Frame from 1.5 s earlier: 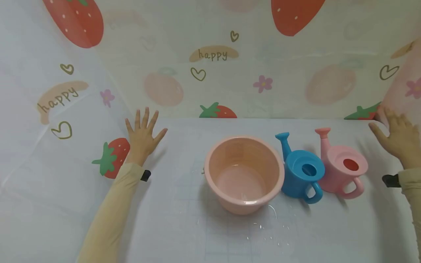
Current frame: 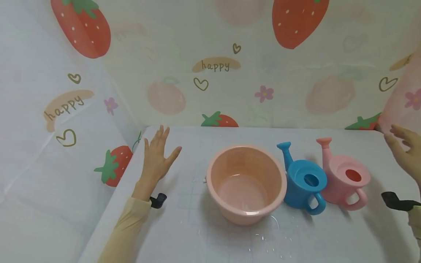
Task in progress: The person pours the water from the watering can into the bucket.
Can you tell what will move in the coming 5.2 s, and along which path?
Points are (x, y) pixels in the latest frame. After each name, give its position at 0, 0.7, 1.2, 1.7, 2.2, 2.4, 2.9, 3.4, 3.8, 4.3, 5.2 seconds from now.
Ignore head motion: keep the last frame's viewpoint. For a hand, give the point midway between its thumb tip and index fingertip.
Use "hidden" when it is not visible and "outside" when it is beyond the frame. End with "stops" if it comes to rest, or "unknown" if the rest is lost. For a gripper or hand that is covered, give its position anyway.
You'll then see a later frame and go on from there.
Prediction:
left hand: (174, 138) (186, 143) (197, 147) (207, 153) (214, 159) (216, 160) (219, 162) stops
right hand: (374, 130) (362, 135) (352, 143) (345, 156) (330, 168) (324, 175) (314, 187) (304, 195) (301, 193) (301, 192) (307, 190)

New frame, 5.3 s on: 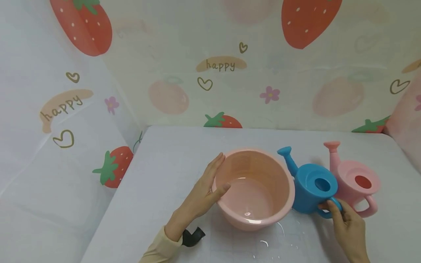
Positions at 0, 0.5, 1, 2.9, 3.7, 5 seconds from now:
blue watering can: (314, 188) (323, 182) (329, 179) (332, 171) (326, 177) (328, 179)
right hand: (315, 195) (329, 192) (342, 187) (351, 163) (344, 164) (346, 165)

